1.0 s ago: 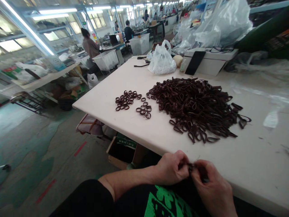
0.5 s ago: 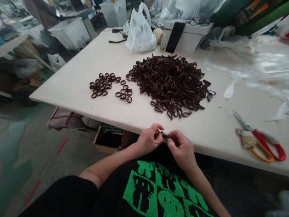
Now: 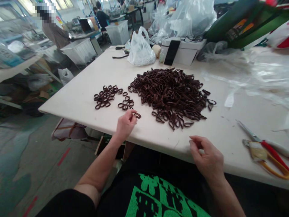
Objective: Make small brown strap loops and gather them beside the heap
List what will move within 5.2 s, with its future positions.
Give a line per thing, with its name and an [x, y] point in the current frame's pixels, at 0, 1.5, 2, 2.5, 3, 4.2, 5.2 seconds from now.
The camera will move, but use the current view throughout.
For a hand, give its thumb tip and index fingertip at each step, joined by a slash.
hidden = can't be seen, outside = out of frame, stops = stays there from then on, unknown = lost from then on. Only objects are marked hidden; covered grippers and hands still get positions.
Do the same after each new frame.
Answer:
brown strap loop: hidden [172, 143] [170, 150] [172, 150] [171, 144] hidden hidden
small bunch of brown strap loops: [126, 104] [126, 104] [126, 104] [126, 104] [126, 104] [115, 94] [113, 97]
left hand: [134, 117]/[136, 113] [172, 148]/[166, 149] [169, 150]/[166, 149] [172, 150]/[168, 151] [163, 144]/[163, 142] [126, 99]/[127, 98] [129, 91]/[132, 92]
right hand: [190, 142]/[190, 139] [173, 144]/[169, 139] [181, 159]/[176, 161] [178, 153]/[178, 157] [178, 148]/[175, 146] [193, 141]/[190, 138] [191, 142]/[189, 137]

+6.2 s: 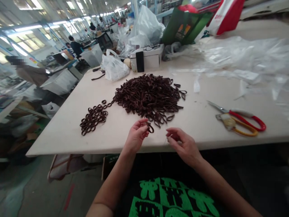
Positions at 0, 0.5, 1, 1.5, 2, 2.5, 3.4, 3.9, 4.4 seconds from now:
brown strap loop: [150, 128] [166, 144] [171, 146] [164, 150] [165, 149] [161, 144] [111, 118] stops
brown strap loop: hidden hidden hidden hidden hidden [148, 123] [147, 122] [168, 141] [165, 147]
left hand: [148, 127]/[147, 121] [163, 140]/[158, 129] [168, 152]/[164, 151] [160, 148]/[158, 148] [160, 149]/[159, 150] [156, 145]/[154, 145] [144, 125]/[145, 126] [168, 146]/[163, 148] [159, 145]/[156, 146]
right hand: [170, 137]/[167, 132] [168, 144]/[162, 137] [171, 144]/[166, 141] [170, 155]/[168, 156] [168, 148]/[167, 149] [165, 147]/[164, 147] [179, 134]/[175, 133] [168, 142]/[161, 139] [169, 151]/[166, 151]

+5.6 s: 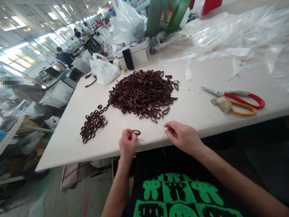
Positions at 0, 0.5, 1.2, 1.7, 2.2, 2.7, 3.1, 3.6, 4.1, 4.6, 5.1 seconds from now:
brown strap loop: [136, 133] [110, 121] stops
brown strap loop: hidden hidden [137, 119] [158, 140] [157, 142] [159, 140] [158, 140] [141, 134] [106, 116] stops
brown strap loop: hidden hidden hidden hidden hidden hidden hidden hidden hidden [150, 123] [162, 143]
left hand: [134, 132]/[132, 132] [132, 116]/[130, 115] [138, 115]/[135, 115] [163, 143]/[157, 141] [157, 142]/[153, 143] [160, 142]/[157, 144] [155, 141]/[154, 141] [140, 135]/[137, 135] [137, 119]/[137, 120] [150, 127]/[148, 130] [164, 150]/[160, 150]
right hand: [168, 130]/[166, 128] [174, 123]/[172, 124] [175, 123]/[172, 124] [162, 138]/[158, 137] [163, 145]/[161, 147] [165, 142]/[165, 144] [164, 139]/[161, 139] [167, 132]/[165, 132] [174, 124]/[171, 125] [171, 126]/[167, 121] [164, 140]/[159, 139]

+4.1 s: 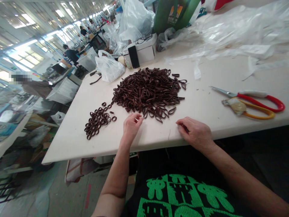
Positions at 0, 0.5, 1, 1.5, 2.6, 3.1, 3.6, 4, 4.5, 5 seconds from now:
brown strap loop: hidden [156, 122] [168, 144] [163, 150] [162, 141] [156, 139] [130, 132] [113, 127] stops
brown strap loop: hidden hidden hidden hidden hidden hidden [154, 118] [154, 118] [156, 125] [161, 136]
left hand: [141, 118]/[141, 119] [155, 127]/[153, 130] [169, 151]/[165, 151] [162, 150]/[159, 150] [157, 142]/[157, 143] [152, 138]/[150, 139] [132, 119]/[131, 120] [152, 121]/[152, 120] [156, 132]/[155, 132] [160, 144]/[164, 145]
right hand: [180, 125]/[177, 125] [177, 127]/[173, 121] [169, 141]/[164, 140] [172, 156]/[173, 158] [167, 141]/[163, 143] [163, 141]/[168, 143] [181, 125]/[180, 125] [181, 126]/[180, 126] [175, 129]/[173, 125] [167, 137]/[162, 131]

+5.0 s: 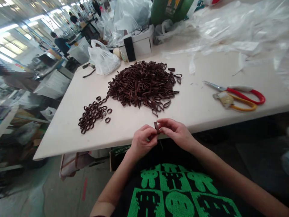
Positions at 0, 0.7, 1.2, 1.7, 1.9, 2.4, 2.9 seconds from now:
red and yellow handled scissors: [234, 96] [234, 96] [235, 96] [221, 125] [189, 133] [179, 133] [180, 133]
brown strap loop: [157, 127] [158, 126] [152, 120] [152, 122] [154, 123] [157, 126] [157, 128]
left hand: [156, 136]/[159, 137] [159, 133]/[158, 135] [153, 127]/[152, 128] [154, 127]/[154, 130] [155, 129]/[156, 131] [156, 131]/[156, 134] [155, 133]/[154, 136]
right hand: [162, 129]/[158, 123] [179, 117]/[175, 111] [231, 98]/[235, 95] [205, 126]/[203, 111] [183, 137]/[184, 120] [174, 134]/[177, 120] [177, 134]/[178, 122]

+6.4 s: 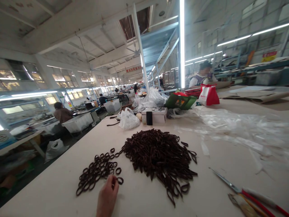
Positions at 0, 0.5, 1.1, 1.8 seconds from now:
brown strap loop: hidden [172, 190] [154, 188] outside
left hand: [118, 181]/[118, 183] [174, 199]/[174, 193] [155, 187]/[151, 179] outside/[174, 216]

